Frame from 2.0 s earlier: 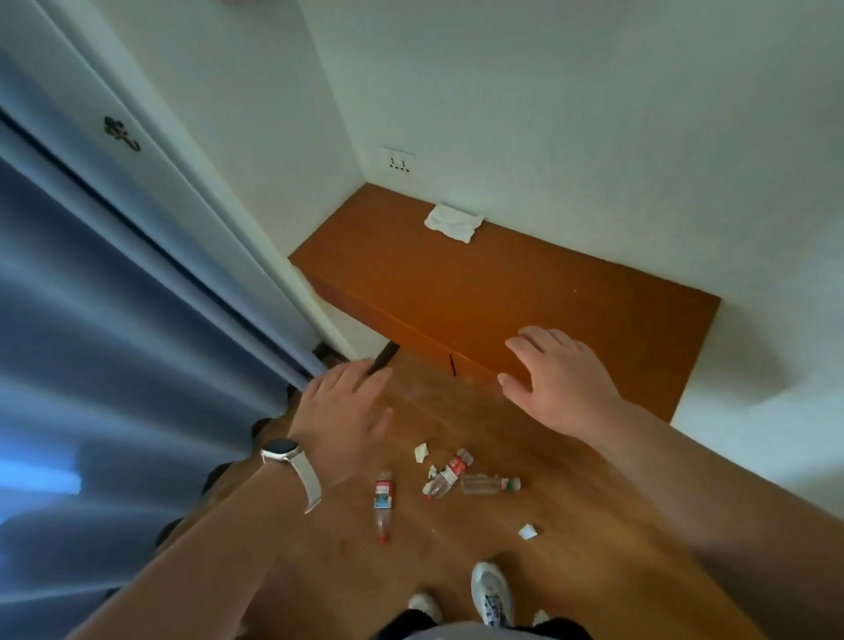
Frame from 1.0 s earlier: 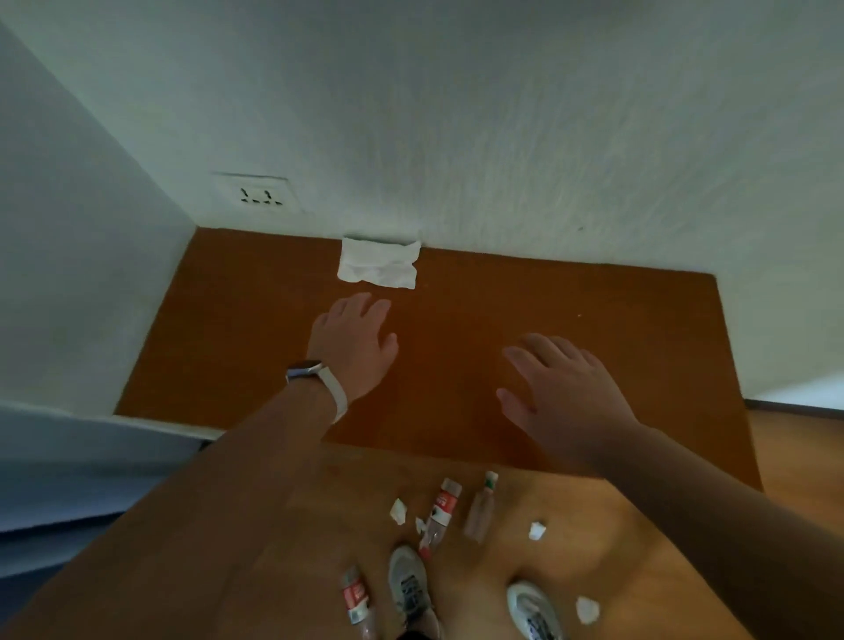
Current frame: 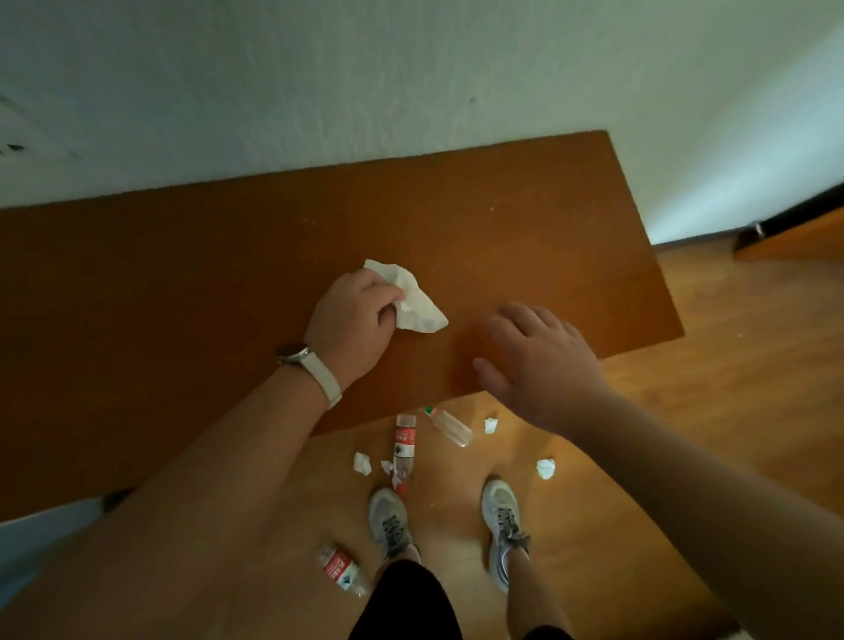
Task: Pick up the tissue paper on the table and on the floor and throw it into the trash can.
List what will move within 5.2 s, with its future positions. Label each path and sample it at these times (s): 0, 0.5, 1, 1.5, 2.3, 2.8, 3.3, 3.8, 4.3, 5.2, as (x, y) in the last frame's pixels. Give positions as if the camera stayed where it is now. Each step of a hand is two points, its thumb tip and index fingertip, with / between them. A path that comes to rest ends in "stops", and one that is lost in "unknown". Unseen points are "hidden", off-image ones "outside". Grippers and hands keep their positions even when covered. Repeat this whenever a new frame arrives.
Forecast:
large white tissue: (407, 298) (583, 452) (506, 445) (475, 423) (519, 437) (698, 482) outside outside outside outside
small crumpled white tissue: (491, 425) (491, 425) (491, 425) (489, 429) (535, 448) (740, 506) outside outside outside outside
left hand: (386, 302)/(396, 292) (562, 455)/(575, 448) (496, 441)/(500, 435) (468, 419)/(470, 418) (510, 433)/(512, 430) (694, 479)/(689, 468) outside outside outside outside
right hand: (479, 362)/(482, 324) (616, 500)/(612, 461) (530, 468)/(530, 447) (492, 435)/(490, 423) (538, 449)/(538, 448) (747, 506)/(738, 500) outside outside outside outside

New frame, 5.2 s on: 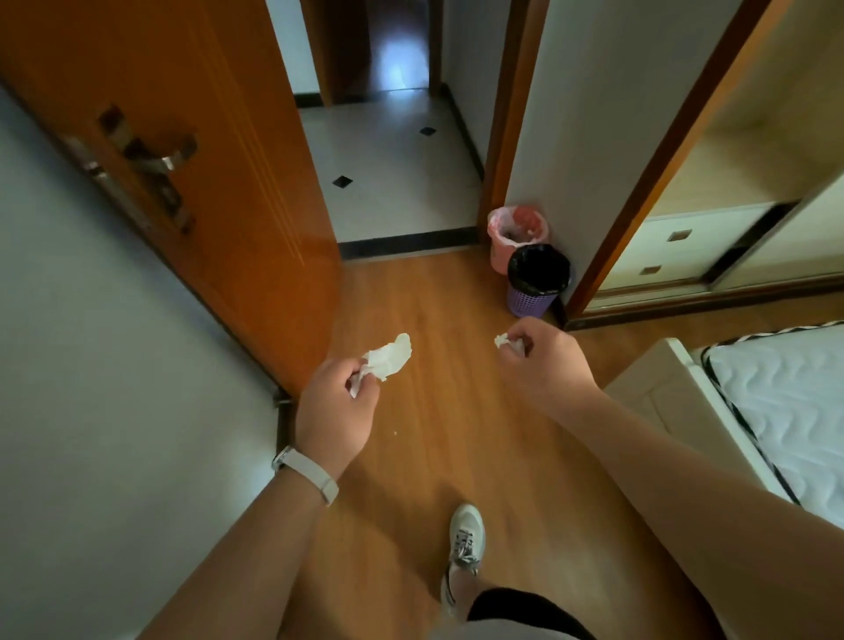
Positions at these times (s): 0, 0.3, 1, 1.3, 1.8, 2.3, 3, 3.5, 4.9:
large white tissue: (385, 358) (410, 266) (400, 155) (415, 137) (471, 134) (537, 130) (549, 184) (540, 252) hidden
small crumpled white tissue: (508, 342) (516, 254) (468, 158) (475, 149) (517, 151) (571, 153) (566, 201) (542, 261) hidden
left hand: (370, 370)/(366, 362) (396, 274)/(391, 270) (388, 158)/(389, 162) (403, 137)/(405, 139) (462, 133)/(464, 131) (527, 127)/(524, 132) (539, 180)/(534, 182) (534, 246)/(538, 248) (570, 154)/(585, 163)
right hand: (505, 344)/(503, 343) (511, 257)/(510, 251) (464, 160)/(466, 159) (474, 149)/(474, 151) (516, 153)/(516, 153) (570, 155)/(570, 155) (565, 200)/(565, 201) (543, 260)/(545, 262) (576, 167)/(595, 180)

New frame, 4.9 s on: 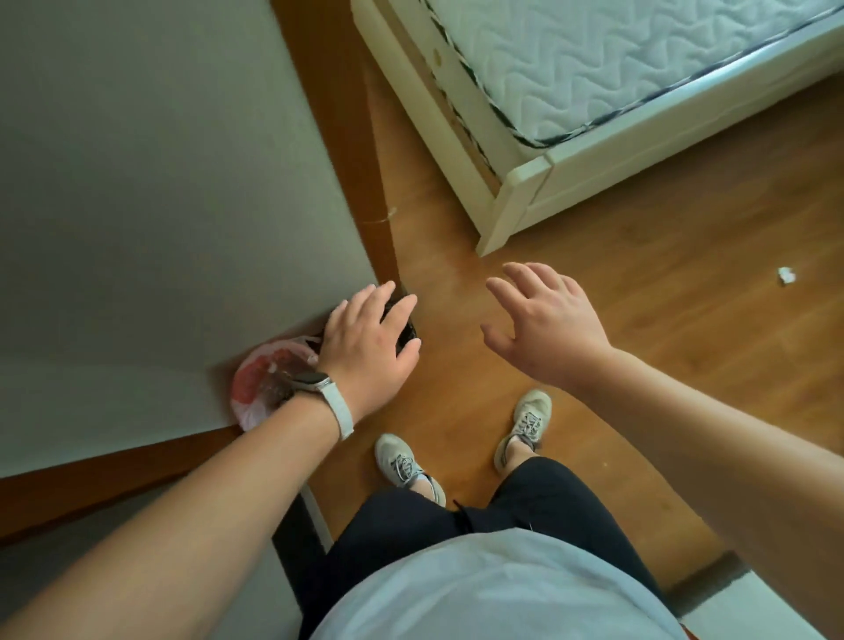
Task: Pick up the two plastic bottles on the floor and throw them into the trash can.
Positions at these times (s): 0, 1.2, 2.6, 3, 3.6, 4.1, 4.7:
left hand: (413, 341)/(404, 306) outside outside outside outside outside outside
right hand: (483, 325)/(492, 283) outside outside outside outside outside outside

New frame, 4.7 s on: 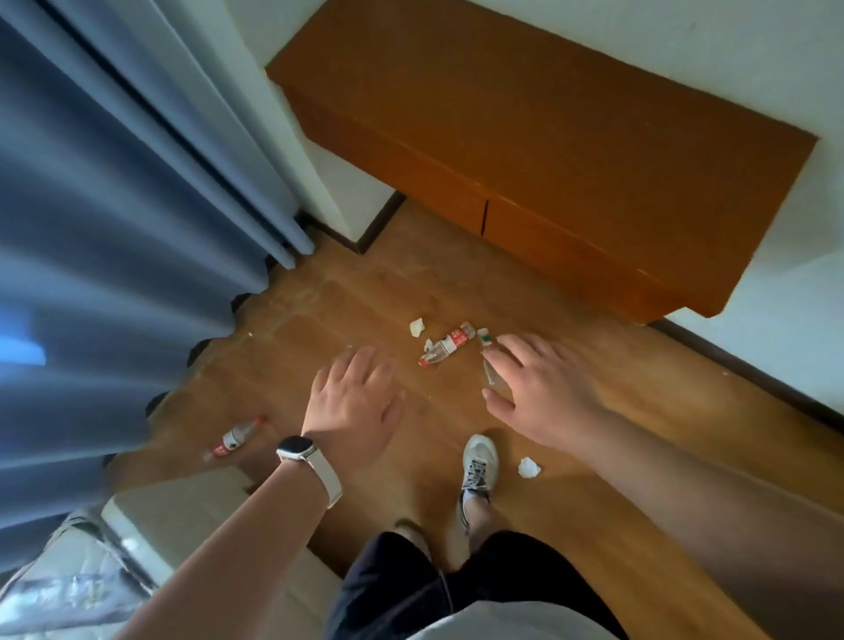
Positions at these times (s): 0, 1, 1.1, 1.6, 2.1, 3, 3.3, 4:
red-capped plastic bottle with red label: (447, 344) (447, 344) (452, 343) (453, 346) (444, 348) (420, 316) (478, 331) outside
clear white-capped bottle with green neck label: (489, 356) (489, 356) (490, 358) (493, 366) (491, 367) (501, 361) (565, 405) outside
left hand: (398, 395)/(391, 359) (445, 362)/(442, 350) (447, 357)/(442, 344) (453, 356)/(450, 345) (444, 358)/(439, 343) (410, 339)/(404, 303) (462, 363)/(463, 311) outside
right hand: (489, 394)/(496, 361) (480, 376)/(493, 365) (483, 374)/(496, 363) (482, 369)/(498, 363) (482, 371)/(494, 364) (475, 372)/(502, 356) (536, 420)/(576, 406) outside

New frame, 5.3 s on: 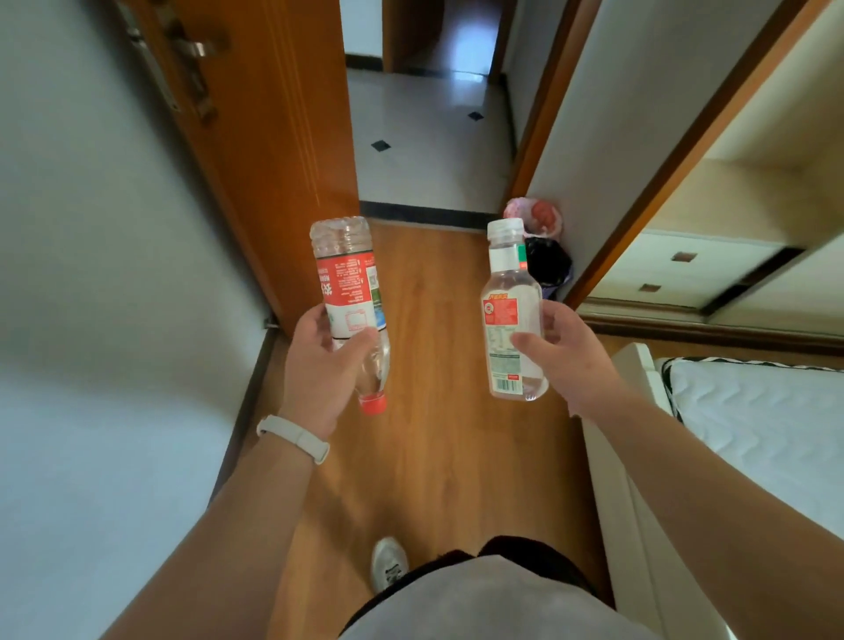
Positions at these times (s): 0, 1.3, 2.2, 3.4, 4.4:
red-capped plastic bottle with red label: (352, 307) (444, 105) (472, 29) (569, 60) (542, 184)
clear white-capped bottle with green neck label: (513, 314) (513, 162) (543, 114) (589, 137) (548, 230)
left hand: (377, 329)/(342, 302) (460, 95)/(445, 84) (471, 24)/(469, 16) (572, 50)/(576, 41) (543, 174)/(545, 173)
right hand: (508, 329)/(524, 304) (512, 119)/(523, 117) (519, 58)/(536, 64) (593, 74)/(604, 89) (550, 187)/(561, 200)

